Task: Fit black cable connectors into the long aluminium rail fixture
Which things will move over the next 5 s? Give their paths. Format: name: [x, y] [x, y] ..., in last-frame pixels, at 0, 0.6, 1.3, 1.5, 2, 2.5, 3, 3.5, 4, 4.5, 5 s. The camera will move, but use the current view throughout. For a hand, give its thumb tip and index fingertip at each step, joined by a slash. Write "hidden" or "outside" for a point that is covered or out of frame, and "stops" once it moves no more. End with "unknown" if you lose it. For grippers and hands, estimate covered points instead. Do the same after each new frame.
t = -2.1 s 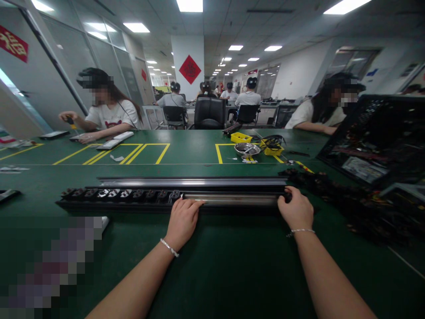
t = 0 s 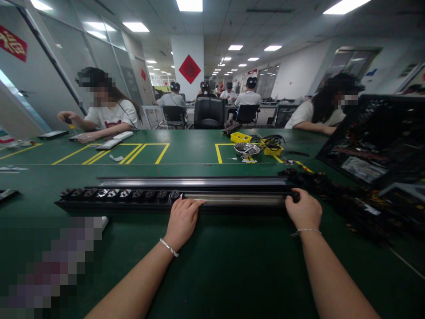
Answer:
black socket connector module: [296, 197] [299, 197] [304, 197] [307, 197] [309, 198] [316, 199] [325, 200] [333, 203] [335, 205] [338, 206] hidden
left hand: [197, 209]/[204, 202] [197, 209]/[205, 202] [197, 209]/[204, 203] [196, 209]/[204, 202] [196, 209]/[204, 203] [197, 209]/[205, 202] [196, 209]/[204, 202] [196, 209]/[204, 203] [196, 210]/[204, 203] [181, 200]/[176, 188] [183, 201]/[177, 187]
right hand: [290, 196]/[292, 191] [292, 196]/[295, 191] [297, 197]/[301, 191] [299, 197]/[303, 191] [301, 197]/[307, 192] [305, 196]/[314, 193] [314, 197]/[321, 194] [319, 197]/[327, 196] unknown

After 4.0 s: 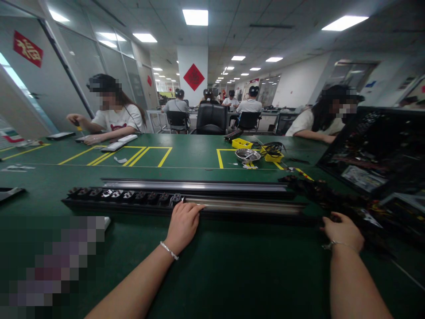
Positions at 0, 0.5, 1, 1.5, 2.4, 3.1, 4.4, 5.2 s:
black socket connector module: [177, 198] [177, 198] [180, 200] [182, 200] [186, 200] [193, 201] [199, 201] [203, 202]
left hand: [197, 213]/[205, 207] [182, 203]/[178, 190] [184, 204]/[179, 190] [184, 204]/[181, 191] [186, 204]/[185, 191] [191, 206]/[191, 194] [193, 207]/[194, 200] [198, 209]/[199, 201]

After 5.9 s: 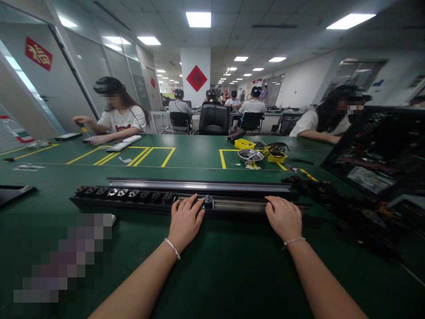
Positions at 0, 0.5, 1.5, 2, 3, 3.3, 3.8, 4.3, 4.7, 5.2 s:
black socket connector module: [209, 202] [211, 202] [214, 202] [216, 202] [219, 202] [221, 203] [223, 202] [223, 202] [226, 202] [228, 202]
left hand: [203, 210]/[204, 201] [203, 211]/[206, 203] [204, 212]/[209, 203] [205, 214]/[210, 202] [209, 219]/[216, 206] [210, 220]/[217, 206] [211, 221]/[219, 206] [210, 221]/[218, 206] [209, 221]/[216, 205] [206, 220]/[214, 204]
right hand: [270, 204]/[265, 198] [270, 203]/[265, 198] [268, 201]/[264, 197] [268, 201]/[264, 197] [269, 201]/[263, 198] [268, 201]/[264, 198] [231, 205]/[232, 196] [221, 202]/[222, 194] [222, 202]/[224, 196] [225, 202]/[226, 197]

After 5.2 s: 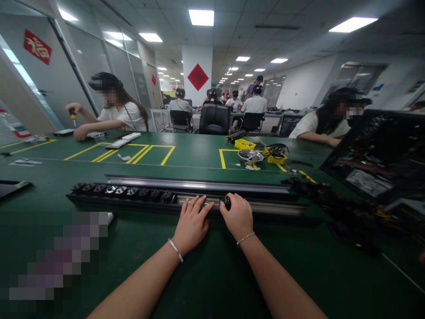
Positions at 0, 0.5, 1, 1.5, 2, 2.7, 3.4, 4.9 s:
black socket connector module: [227, 202] [230, 202] [232, 202] [234, 203] [236, 203] [239, 203] [241, 203] [247, 203]
right hand: [224, 202]/[225, 197] [226, 202]/[228, 197] [228, 202]/[230, 196] [230, 202]/[232, 196] [232, 203]/[234, 197] [236, 203]/[236, 198] [237, 203]/[238, 199] [244, 203]/[245, 200]

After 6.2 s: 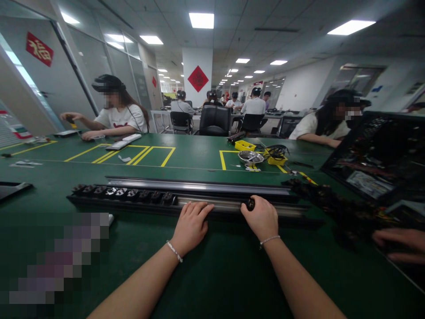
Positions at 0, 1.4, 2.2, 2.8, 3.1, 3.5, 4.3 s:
black socket connector module: [250, 204] [256, 205] [258, 205] [260, 205] [260, 205] [262, 205] [267, 205]
right hand: [245, 204]/[250, 200] [252, 205]/[256, 199] [253, 205]/[258, 199] [255, 206]/[258, 199] [256, 205]/[259, 199] [258, 206]/[261, 198] [262, 204]/[267, 197]

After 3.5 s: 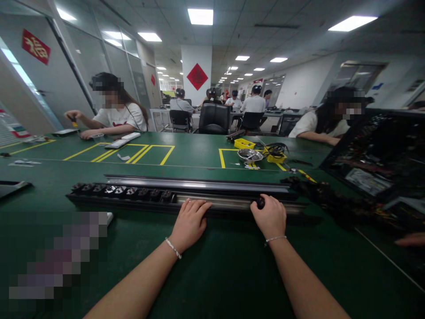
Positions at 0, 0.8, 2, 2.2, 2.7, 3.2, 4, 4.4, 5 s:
black socket connector module: [260, 202] [266, 202] [272, 201] [272, 201] [274, 201] [274, 201] [278, 202] stops
right hand: [256, 203]/[259, 196] [261, 201]/[265, 194] [267, 202]/[272, 194] [268, 202]/[272, 194] [270, 202]/[277, 192] [271, 202]/[276, 193] [273, 202]/[277, 193] [273, 202]/[277, 194] [277, 203]/[280, 195]

